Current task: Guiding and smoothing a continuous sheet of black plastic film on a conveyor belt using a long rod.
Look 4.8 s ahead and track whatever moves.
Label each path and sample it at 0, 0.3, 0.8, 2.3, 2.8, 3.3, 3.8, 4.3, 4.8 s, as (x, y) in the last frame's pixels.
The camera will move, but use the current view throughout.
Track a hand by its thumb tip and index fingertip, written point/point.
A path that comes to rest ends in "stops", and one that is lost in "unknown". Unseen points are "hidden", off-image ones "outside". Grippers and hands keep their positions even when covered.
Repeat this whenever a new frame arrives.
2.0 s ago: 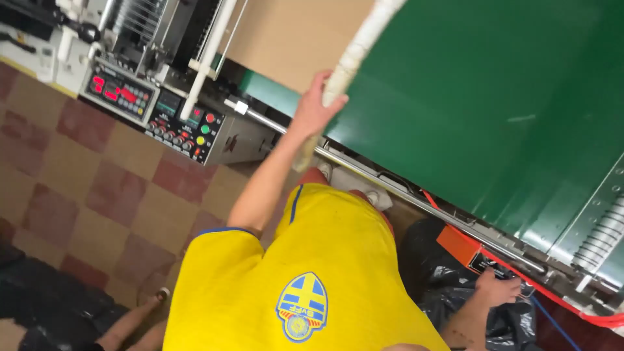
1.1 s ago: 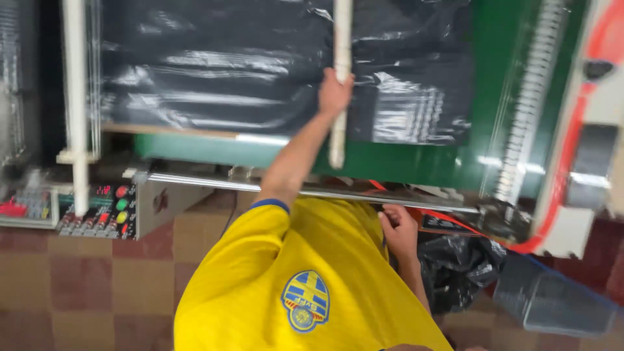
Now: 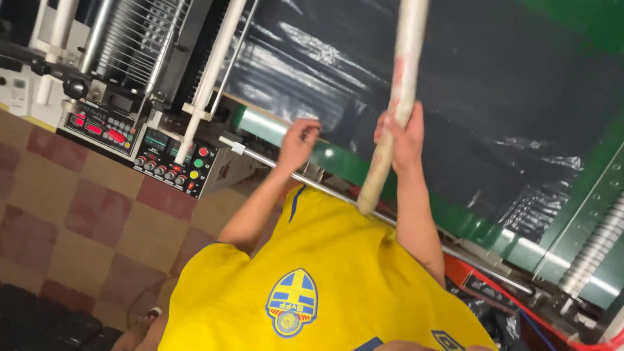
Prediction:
long white rod with red writing: (405, 73) (385, 59) (324, 48) (472, 98) (332, 62) (547, 172) (535, 132) (337, 81) (473, 184)
black plastic film: (439, 98) (439, 98) (439, 98) (427, 101) (444, 120) (423, 106) (434, 111) (423, 122) (421, 112)
left hand: (316, 130)/(320, 125) (282, 122)/(284, 117) (257, 111)/(259, 106) (387, 160)/(394, 144) (279, 120)/(280, 113) (399, 168)/(407, 157) (402, 172)/(405, 161) (292, 130)/(294, 124) (383, 160)/(389, 154)
right hand: (384, 118)/(397, 107) (368, 85)/(366, 71) (314, 62)/(313, 50) (457, 110)/(460, 105) (331, 47)/(329, 51) (532, 182)/(537, 184) (515, 147)/(516, 146) (341, 61)/(339, 57) (481, 173)/(481, 170)

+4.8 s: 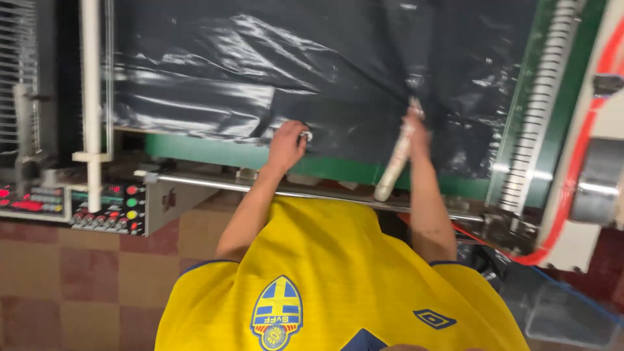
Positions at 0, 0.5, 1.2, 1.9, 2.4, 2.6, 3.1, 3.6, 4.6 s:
long white rod with red writing: (407, 132) (465, 81) (185, 82) (468, 107) (403, 74) (308, 64) (219, 69) (473, 124) (219, 81)
black plastic film: (317, 78) (317, 77) (295, 93) (317, 80) (314, 80) (303, 90) (323, 98) (326, 87) (299, 102)
left hand: (305, 138)/(308, 130) (337, 146)/(340, 133) (193, 141)/(194, 135) (343, 142)/(348, 134) (313, 149)/(316, 138) (258, 144)/(260, 134) (209, 137)/(210, 131) (337, 148)/(343, 139) (218, 149)/(221, 141)
right hand: (410, 118)/(411, 115) (446, 100)/(454, 102) (168, 72)/(176, 63) (460, 111)/(463, 113) (393, 82)/(397, 77) (301, 72)/(306, 75) (208, 60)/(215, 61) (467, 121)/(472, 123) (213, 80)/(218, 81)

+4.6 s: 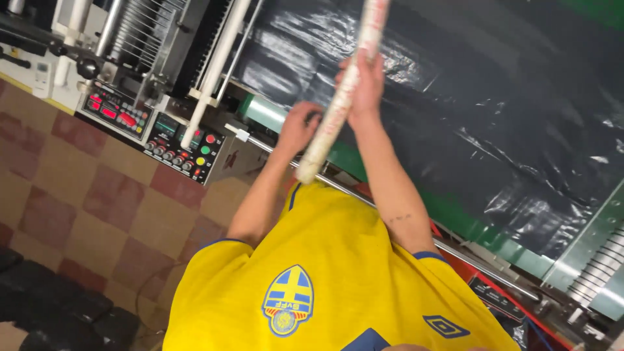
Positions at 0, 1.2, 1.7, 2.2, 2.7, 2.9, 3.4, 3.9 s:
long white rod with red writing: (363, 57) (522, 93) (343, 63) (534, 150) (553, 166) (498, 127) (540, 120) (474, 109)
black plastic film: (429, 102) (429, 95) (428, 103) (432, 103) (446, 114) (450, 98) (409, 64) (422, 105)
left hand: (316, 118)/(322, 112) (385, 159)/(390, 149) (303, 123)/(306, 117) (396, 141)/(404, 134) (451, 189)/(468, 175) (459, 146)/(481, 135) (446, 180)/(452, 167) (395, 209)/(403, 209)
right hand: (360, 53)/(361, 56) (496, 120)/(502, 114) (339, 55)/(341, 54) (520, 154)/(530, 162) (539, 164)/(558, 168) (487, 131)/(508, 125) (487, 166)/(528, 154) (464, 108)/(473, 113)

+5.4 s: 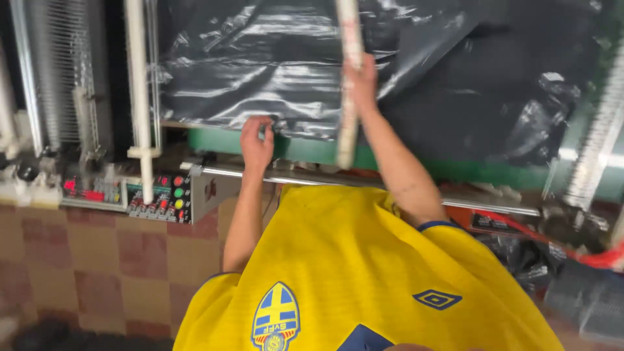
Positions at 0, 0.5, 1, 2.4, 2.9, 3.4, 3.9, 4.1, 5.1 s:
long white rod with red writing: (353, 59) (542, 101) (401, 58) (395, 57) (321, 61) (210, 91) (331, 81) (500, 87) (332, 67)
black plastic film: (361, 78) (344, 72) (353, 73) (419, 67) (475, 57) (475, 57) (257, 79) (327, 74) (354, 73)
left hand: (266, 127)/(271, 125) (370, 138)/(377, 123) (322, 87)/(320, 65) (339, 88)/(336, 55) (272, 134)/(263, 114) (207, 133)/(198, 116) (259, 143)/(258, 131) (322, 133)/(323, 122) (304, 135)/(307, 125)
right hand: (346, 63)/(354, 60) (534, 99)/(541, 101) (392, 65)/(399, 65) (384, 74)/(393, 72) (318, 76)/(325, 68) (197, 78)/(206, 69) (324, 68)/(332, 84) (490, 87)/(500, 88) (330, 84)/(336, 67)

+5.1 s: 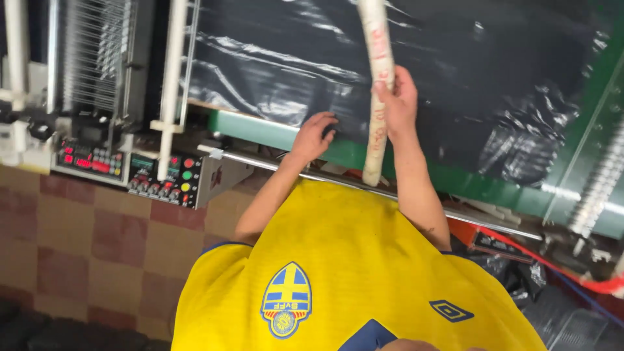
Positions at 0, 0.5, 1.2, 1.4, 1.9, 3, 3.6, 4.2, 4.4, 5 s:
long white rod with red writing: (381, 68) (315, 48) (268, 51) (405, 69) (544, 128) (364, 71) (525, 126) (313, 66) (278, 67) (526, 125)
black plastic film: (390, 83) (390, 83) (387, 82) (378, 64) (380, 66) (379, 79) (379, 74) (394, 89) (394, 89) (382, 77)
left hand: (332, 131)/(336, 122) (249, 112)/(251, 105) (235, 111)/(238, 104) (293, 127)/(295, 121) (374, 152)/(379, 137) (277, 128)/(278, 118) (370, 153)/(376, 137) (262, 119)/(263, 111) (237, 124)/(238, 116) (364, 143)/(369, 134)
right hand: (377, 84)/(385, 69) (313, 42)/(317, 36) (264, 46)/(271, 42) (394, 82)/(403, 77) (525, 137)/(538, 137) (352, 86)/(358, 79) (511, 133)/(523, 130) (305, 70)/(311, 64) (270, 64)/(274, 60) (512, 129)/(528, 126)

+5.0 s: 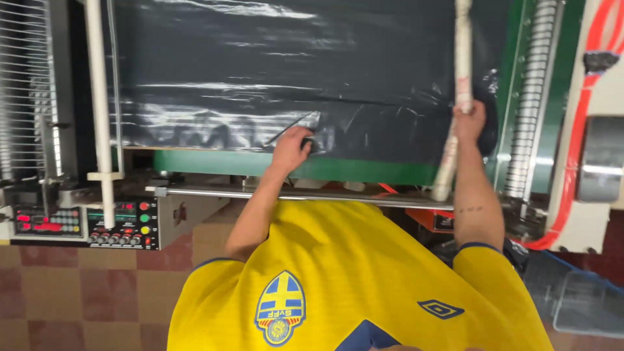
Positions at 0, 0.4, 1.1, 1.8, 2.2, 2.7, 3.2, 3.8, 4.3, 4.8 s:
long white rod with red writing: (463, 96) (453, 83) (205, 98) (487, 100) (411, 84) (220, 102) (397, 144) (447, 93) (224, 99) (360, 90)
black plastic film: (307, 78) (309, 81) (316, 96) (312, 82) (310, 80) (300, 100) (305, 95) (309, 92) (305, 107) (312, 93)
left hand: (309, 143)/(312, 134) (323, 152)/(325, 137) (187, 154)/(186, 145) (333, 148)/(333, 134) (311, 141)/(312, 123) (193, 154)/(186, 143) (286, 141)/(287, 134) (329, 150)/(331, 139) (210, 159)/(209, 151) (268, 152)/(269, 146)
right hand: (453, 102)/(465, 96) (441, 91)/(456, 82) (198, 100)/(201, 93) (475, 109)/(486, 104) (400, 93)/(413, 86) (211, 103)/(218, 92) (404, 110)/(420, 105) (434, 95)/(451, 93) (211, 97)/(219, 81) (347, 101)/(356, 94)

